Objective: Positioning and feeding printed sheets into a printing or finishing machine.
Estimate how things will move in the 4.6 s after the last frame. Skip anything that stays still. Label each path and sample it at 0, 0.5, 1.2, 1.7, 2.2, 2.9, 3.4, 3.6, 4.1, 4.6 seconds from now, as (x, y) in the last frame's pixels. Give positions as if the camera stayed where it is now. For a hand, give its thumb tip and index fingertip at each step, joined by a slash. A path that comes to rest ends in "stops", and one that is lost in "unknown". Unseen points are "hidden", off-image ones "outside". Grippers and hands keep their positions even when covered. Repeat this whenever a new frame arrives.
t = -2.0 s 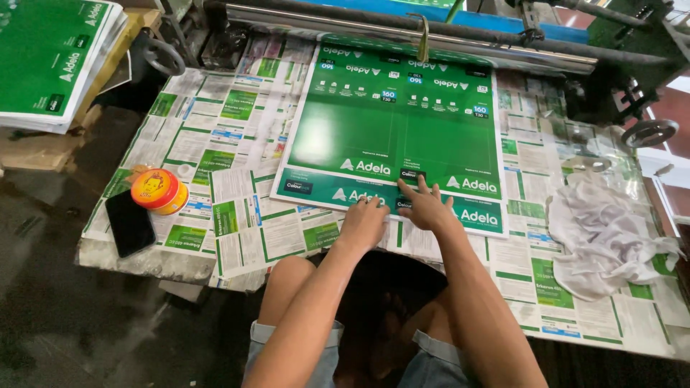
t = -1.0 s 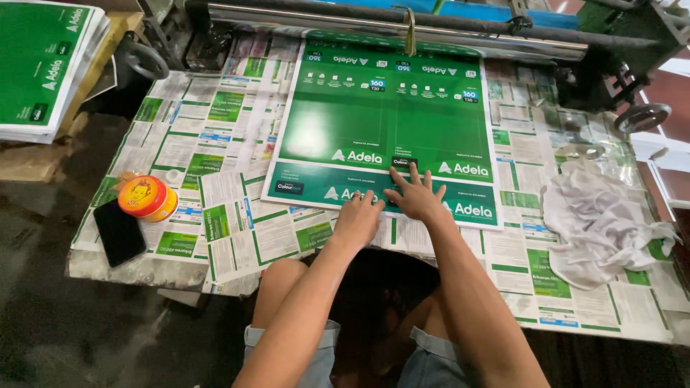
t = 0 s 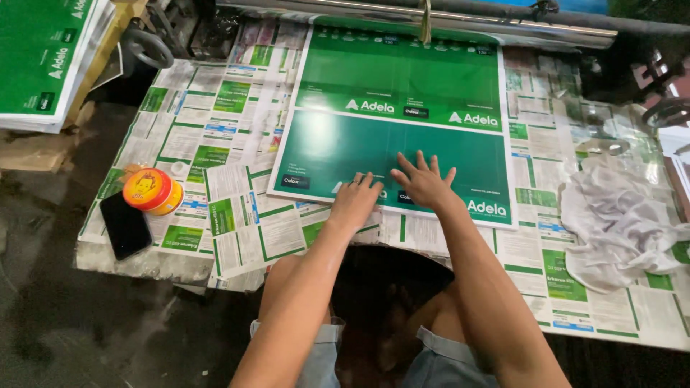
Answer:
teal-green Adela printed sheet: (395, 149) (402, 111) (402, 112) (402, 102) (402, 101) (399, 89) (410, 49) stops
teal-green Adela printed sheet: hidden (395, 192) (395, 192) (395, 192) (395, 192) (395, 192) (395, 192) (395, 192) (409, 138) (415, 136)
left hand: (375, 201)/(377, 186) (393, 218)/(399, 193) (393, 236)/(395, 196) (392, 237)/(395, 196) (392, 237)/(395, 196) (391, 236)/(394, 196) (380, 207)/(386, 197) (379, 205)/(383, 203) (379, 206)/(379, 200) (379, 194)/(384, 190)
right hand: (393, 173)/(399, 155) (421, 160)/(411, 148) (405, 211)/(407, 179) (400, 196)/(405, 166) (398, 198)/(404, 169) (398, 189)/(403, 158) (395, 180)/(406, 154) (399, 208)/(406, 171) (408, 225)/(408, 180) (416, 191)/(415, 191)

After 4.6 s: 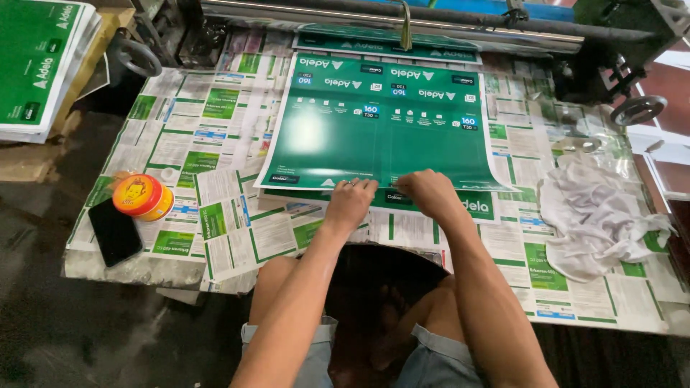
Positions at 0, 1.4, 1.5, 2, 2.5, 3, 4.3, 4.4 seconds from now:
teal-green Adela printed sheet: (387, 125) (377, 107) (377, 104) (378, 91) (377, 57) (377, 57) hidden hidden
teal-green Adela printed sheet: (384, 200) (384, 200) (384, 200) (384, 200) (384, 200) (384, 200) (377, 106) (375, 109)
left hand: (367, 192)/(371, 188) (381, 218)/(383, 208) (381, 220)/(384, 208) (382, 222)/(384, 208) (374, 215)/(376, 191) (373, 209)/(375, 196) (377, 214)/(384, 205) (373, 214)/(381, 204)
right hand: (402, 189)/(401, 189) (392, 207)/(389, 176) (390, 200)/(390, 172) (386, 180)/(390, 156) (384, 169)/(393, 147) (396, 226)/(392, 181) (415, 159)/(409, 152) (409, 178)/(401, 166)

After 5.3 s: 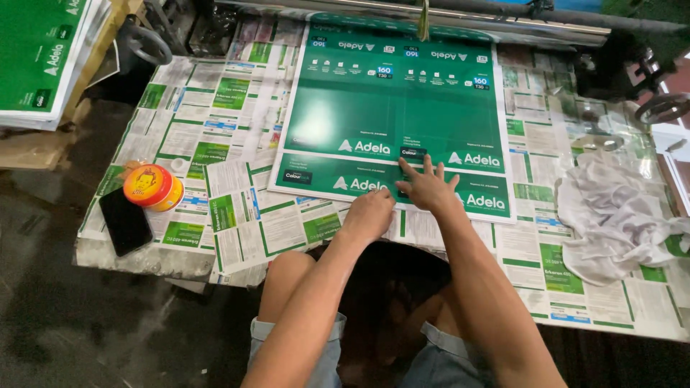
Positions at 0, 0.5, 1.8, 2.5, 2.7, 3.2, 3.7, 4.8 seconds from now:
teal-green Adela printed sheet: (397, 91) (397, 83) (404, 34) hidden hidden hidden hidden hidden
teal-green Adela printed sheet: (388, 176) (388, 176) (403, 109) (402, 98) (401, 96) (402, 91) (402, 79) (407, 45)
green Adela printed sheet: hidden hidden (400, 179) (400, 179) (400, 179) (400, 179) (400, 179) (407, 115)
left hand: (391, 213)/(389, 207) (387, 206)/(391, 188) (394, 216)/(400, 196) (393, 215)/(400, 197) (392, 216)/(399, 198) (392, 216)/(399, 198) (390, 214)/(399, 197) (399, 197)/(408, 183)
right hand: (397, 184)/(401, 159) (393, 170)/(401, 148) (416, 181)/(408, 166) (405, 203)/(403, 167) (405, 202)/(404, 166) (403, 191)/(405, 162) (399, 174)/(406, 148) (441, 159)/(429, 147)

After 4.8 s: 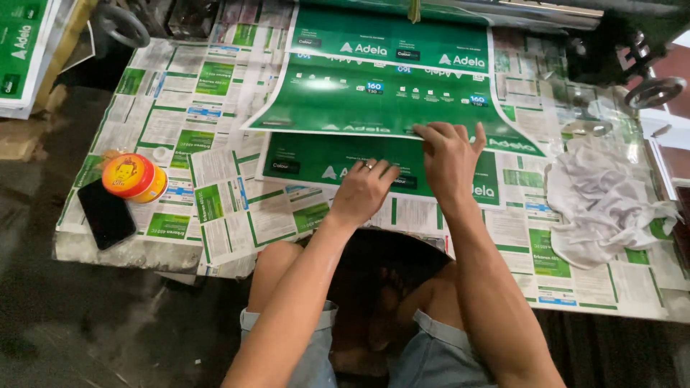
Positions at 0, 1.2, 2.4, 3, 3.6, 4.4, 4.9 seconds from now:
green Adela printed sheet: (390, 95) (393, 76) (391, 70) (390, 29) (390, 29) hidden hidden
green Adela printed sheet: (383, 152) (383, 152) (383, 152) (383, 152) (383, 152) (386, 106) (391, 82)
left hand: (385, 182)/(394, 169) (380, 199)/(384, 188) (381, 200)/(385, 186) (374, 191)/(375, 169) (369, 184)/(372, 180) (370, 184)/(370, 175) (381, 199)/(388, 180)
right hand: (427, 143)/(415, 131) (392, 179)/(396, 152) (390, 175)/(395, 145) (390, 155)/(399, 130) (392, 196)/(395, 161) (400, 196)/(401, 159) (421, 161)/(409, 140)

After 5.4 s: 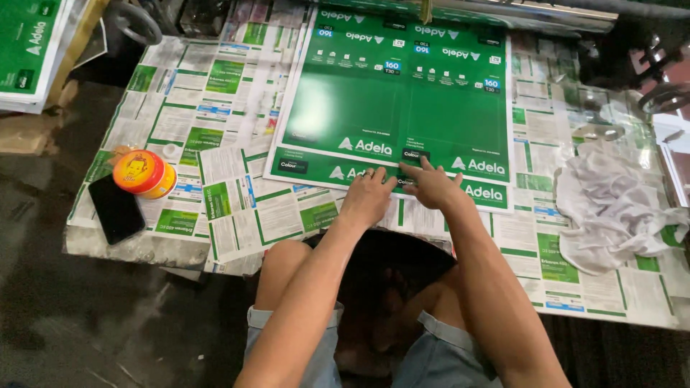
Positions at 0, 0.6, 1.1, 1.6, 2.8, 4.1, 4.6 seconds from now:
green Adela printed sheet: (402, 87) (404, 76) (398, 65) (410, 34) (410, 34) hidden hidden
green Adela printed sheet: (388, 170) (388, 170) (388, 170) (388, 170) (405, 95) (403, 75) (405, 72)
right hand: (404, 189)/(401, 165) (403, 179)/(401, 149) (399, 165)/(402, 137) (401, 153)/(409, 130) (411, 182)/(409, 155) (398, 177)/(404, 148) (397, 174)/(404, 146)

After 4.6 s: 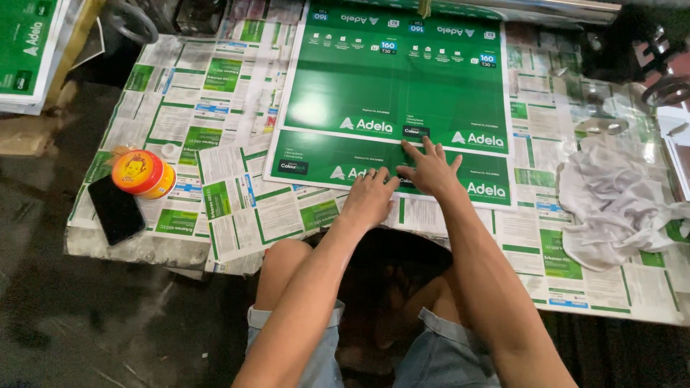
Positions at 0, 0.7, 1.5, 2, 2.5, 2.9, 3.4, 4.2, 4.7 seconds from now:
green Adela printed sheet: (400, 66) (408, 27) (408, 27) (408, 27) hidden hidden hidden hidden hidden
green Adela printed sheet: (390, 156) (390, 156) (396, 111) (408, 91) (401, 94) (400, 85) (398, 84) (399, 76) (397, 65)
left hand: (391, 205)/(394, 184) (388, 204)/(391, 185) (387, 192)/(384, 174) (398, 196)/(406, 178) (389, 199)/(394, 188) stops
right hand: (397, 170)/(403, 142) (394, 151)/(403, 125) (402, 206)/(401, 163) (427, 150)/(419, 135) (410, 199)/(401, 172) (409, 189)/(399, 160) (405, 191)/(399, 159) (396, 175)/(400, 148) (394, 158)/(399, 133)

